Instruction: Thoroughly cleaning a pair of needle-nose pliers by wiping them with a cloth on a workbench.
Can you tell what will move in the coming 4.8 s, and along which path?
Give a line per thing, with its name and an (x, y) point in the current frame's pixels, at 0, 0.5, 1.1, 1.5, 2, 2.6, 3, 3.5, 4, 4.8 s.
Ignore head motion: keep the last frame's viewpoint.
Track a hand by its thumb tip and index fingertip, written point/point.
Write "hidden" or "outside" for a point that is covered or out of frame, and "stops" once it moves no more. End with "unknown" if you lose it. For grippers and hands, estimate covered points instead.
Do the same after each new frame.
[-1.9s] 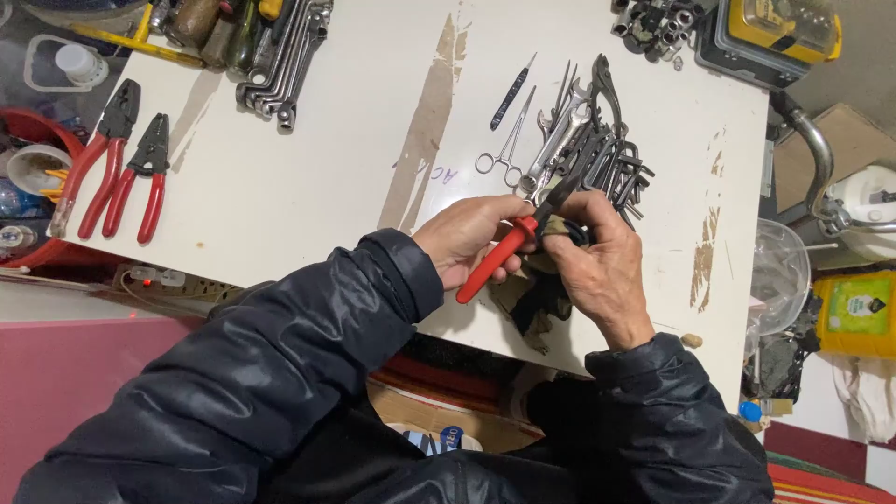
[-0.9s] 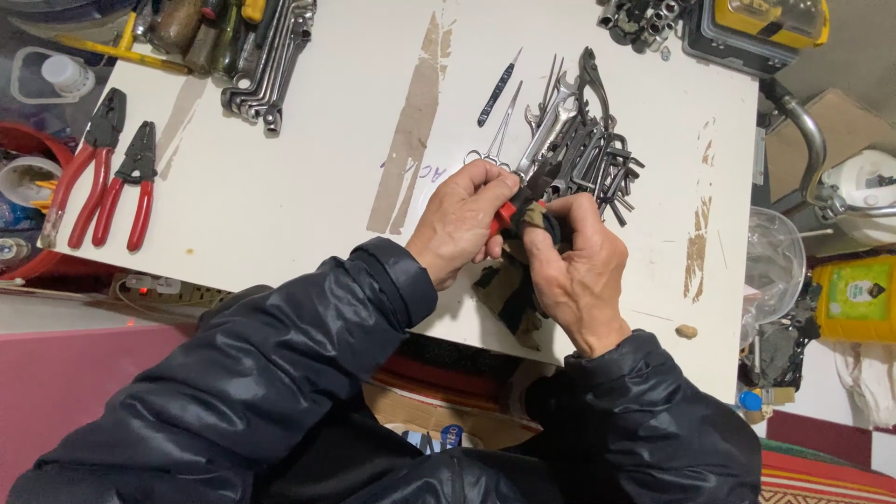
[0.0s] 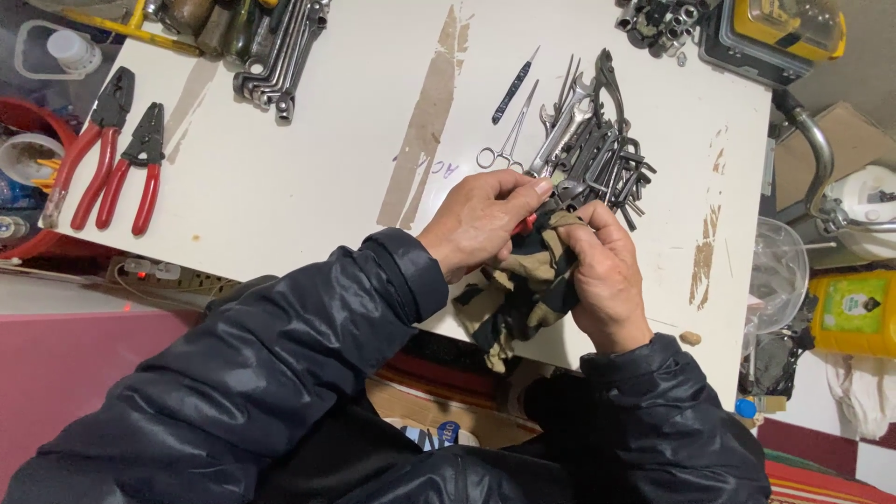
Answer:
red-handled cutting pliers: (528, 221) (490, 176) (504, 207) (539, 196) (525, 185) (556, 211) (564, 191) (512, 197) (515, 248) (543, 241)
camouflage cloth: (521, 284) (564, 249) (517, 263) (526, 273) (557, 250) (523, 287) (544, 286) (545, 307) (554, 301) (578, 275)
left hand: (542, 184)/(543, 195) (491, 119)/(491, 164) (546, 156)/(535, 186) (532, 183)/(533, 177) (520, 177)/(516, 162) (558, 206)/(555, 206) (548, 178)/(553, 181) (491, 184)/(500, 186) (493, 236)/(498, 244) (542, 237)/(544, 240)
right hand: (564, 228)/(566, 229) (632, 193)/(631, 203) (535, 232)/(566, 184) (567, 218)/(560, 199) (639, 179)/(640, 173) (576, 206)/(590, 197) (621, 210)/(617, 190) (588, 246)/(582, 227) (567, 305)/(558, 282) (567, 247)/(593, 223)

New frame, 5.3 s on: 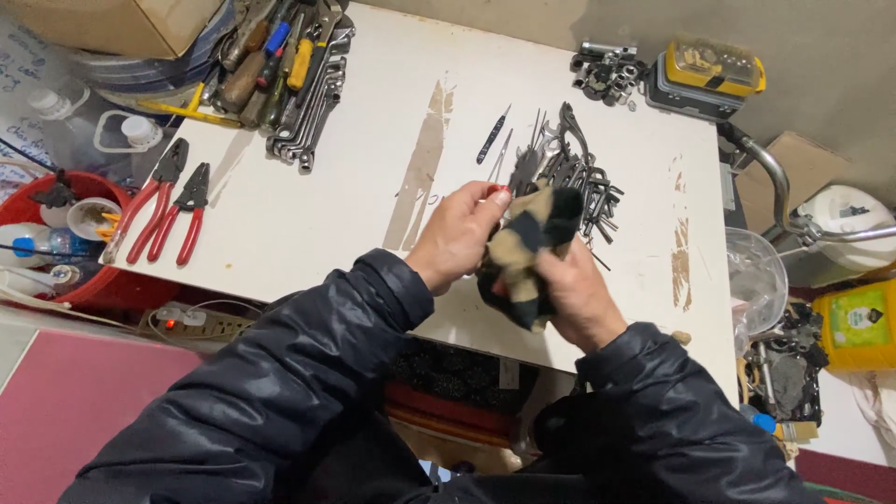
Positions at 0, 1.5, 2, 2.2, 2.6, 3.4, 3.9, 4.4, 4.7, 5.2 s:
red-handled cutting pliers: (510, 196) (497, 173) (504, 174) (504, 177) (492, 198) (486, 222) (487, 235) (495, 256) (494, 245) (486, 242)
camouflage cloth: (529, 252) (541, 234) (553, 249) (526, 250) (493, 277) (537, 222) (510, 254) (525, 250) (530, 252) (516, 241)
left hand: (505, 191)/(510, 198) (489, 168)/(489, 182) (504, 181)/(492, 202) (534, 177)/(522, 200) (509, 210)/(502, 212) (508, 206)/(509, 221) (516, 190)/(503, 235) (527, 208)/(524, 253) (512, 200)/(509, 238) (500, 193)/(496, 227)
right hand: (513, 250)/(507, 224) (521, 238)/(541, 212) (517, 223)/(519, 219) (503, 261)/(521, 225) (506, 278)/(500, 227) (540, 229)/(547, 207) (535, 262)/(507, 240) (536, 237)/(533, 240) (532, 237)/(536, 236) (531, 242)/(515, 215)

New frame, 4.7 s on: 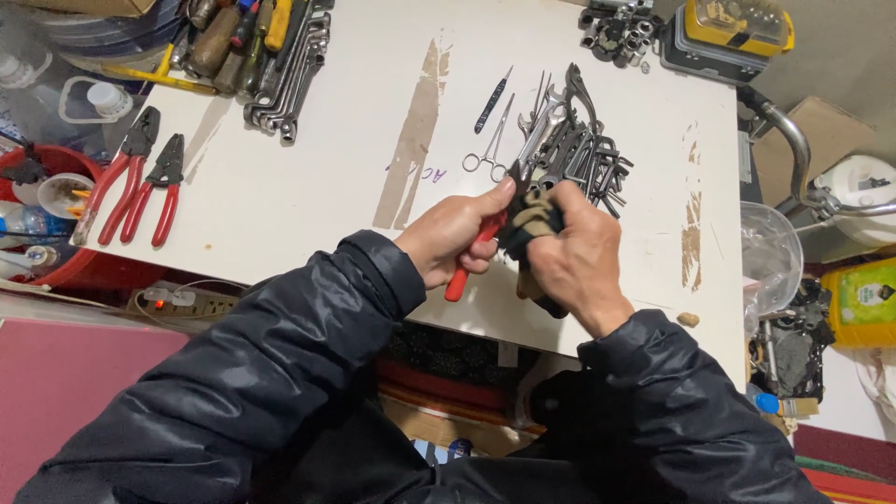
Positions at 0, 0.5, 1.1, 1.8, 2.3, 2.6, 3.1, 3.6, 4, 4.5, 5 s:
red-handled cutting pliers: (493, 227) (483, 224) (489, 236) (497, 235) (494, 227) (500, 229) (497, 233) (504, 240) (511, 240) (499, 236) (491, 224)
camouflage cloth: (532, 234) (517, 223) (520, 226) (526, 235) (525, 233) (528, 226) (530, 214) (535, 216) (559, 206) (544, 209) (527, 250)
left hand: (513, 177)/(509, 219) (499, 170)/(495, 208) (512, 189)/(512, 229) (515, 244)/(513, 235) (514, 243)/(514, 230) (526, 227)/(520, 229) (523, 198)/(520, 225) (523, 198)/(526, 247) (517, 187)/(518, 223) (517, 197)/(509, 233) (500, 180)/(500, 221)
right hand: (535, 218)/(539, 216) (534, 224)/(516, 194) (517, 242)/(507, 223) (526, 249)/(514, 224) (510, 252)/(504, 226) (510, 239)/(508, 232) (533, 225)/(536, 219) (526, 235)/(533, 236) (555, 201)/(563, 199) (536, 216)/(543, 221) (527, 232)/(510, 203)

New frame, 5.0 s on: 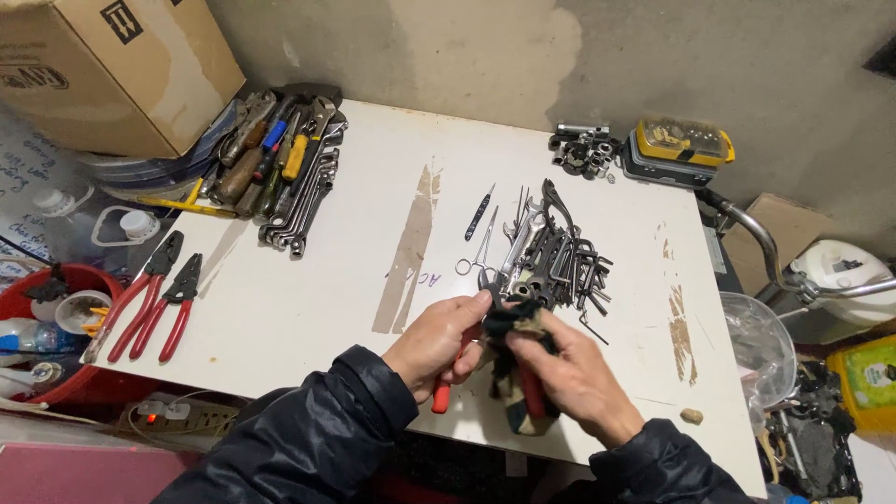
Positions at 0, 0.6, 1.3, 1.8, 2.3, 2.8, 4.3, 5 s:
red-handled cutting pliers: (483, 333) (481, 319) (490, 305) (477, 268) (476, 276) (484, 286) (457, 291) (452, 285)
camouflage cloth: (519, 357) (515, 343) (511, 328) (529, 340) (498, 326) (519, 361) (526, 290) (523, 312)
left hand: (488, 293)/(491, 330) (498, 296)/(488, 319) (511, 284)/(509, 301) (491, 245)/(501, 262) (488, 263)/(488, 276) (499, 266)/(499, 280) (481, 265)/(473, 266) (470, 268)/(464, 271)
right hand: (517, 340)/(500, 312) (514, 358)/(525, 274) (530, 355)/(530, 282) (510, 326)/(506, 306) (487, 375)/(495, 281) (507, 317)/(518, 283) (619, 272)/(611, 278) (535, 321)/(535, 312)

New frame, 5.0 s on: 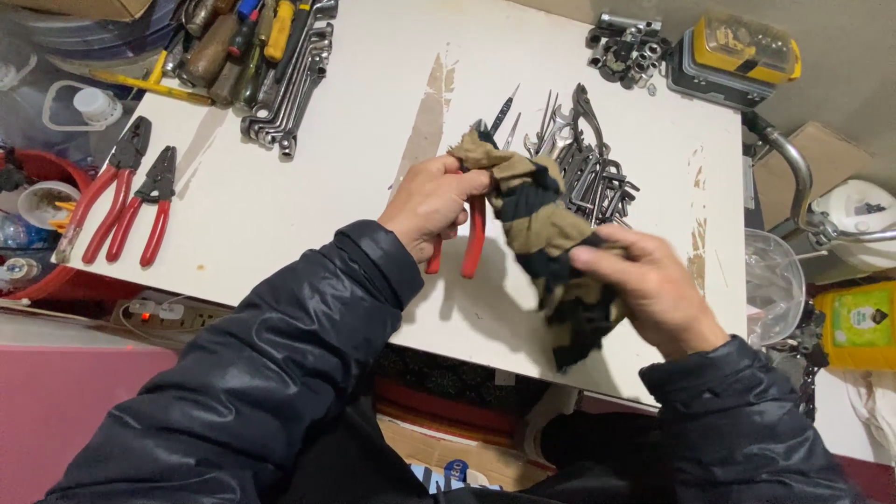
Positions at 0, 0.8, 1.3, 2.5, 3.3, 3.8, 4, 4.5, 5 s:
red-handled cutting pliers: (465, 203) (494, 213) (513, 219) (554, 210) (552, 218) (546, 225) (531, 217) (524, 219) (521, 226)
camouflage cloth: (549, 241) (519, 260) (535, 264) (551, 303) (562, 310) (556, 316) (546, 298) (561, 263) (548, 253)
left hand: (488, 184)/(480, 188) (521, 186)/(508, 222) (528, 197)/(524, 210) (538, 203)/(544, 218) (538, 203)/(542, 214) (553, 225)/(550, 246) (532, 239)/(533, 238) (529, 247)/(533, 230) (519, 261)/(523, 244)
right hand: (562, 252)/(562, 241) (501, 265)/(525, 249) (538, 245)/(566, 206) (557, 239)/(567, 236) (543, 244)/(574, 248) (568, 250)/(559, 258) (558, 225)/(566, 236) (591, 205)/(592, 211) (537, 239)/(540, 222)

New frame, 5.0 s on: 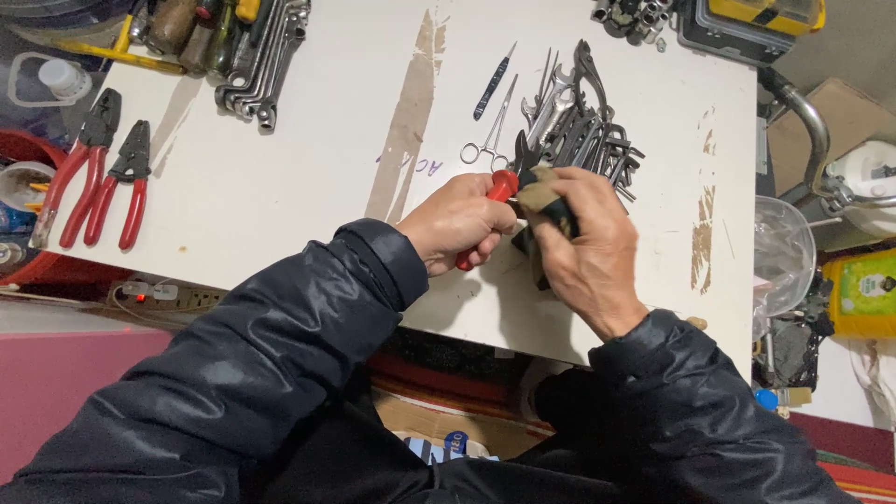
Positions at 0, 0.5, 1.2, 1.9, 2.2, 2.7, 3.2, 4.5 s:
camouflage cloth: (543, 224) (538, 214) (552, 237) (538, 243) (551, 249) (542, 258) (538, 258) (542, 243)
right hand: (531, 209)/(535, 191) (528, 222)/(523, 209) (556, 191)/(565, 184) (531, 209)/(536, 194) (561, 187)/(570, 177) (533, 215)/(537, 197) (524, 214)/(532, 194) (543, 207)/(548, 187)

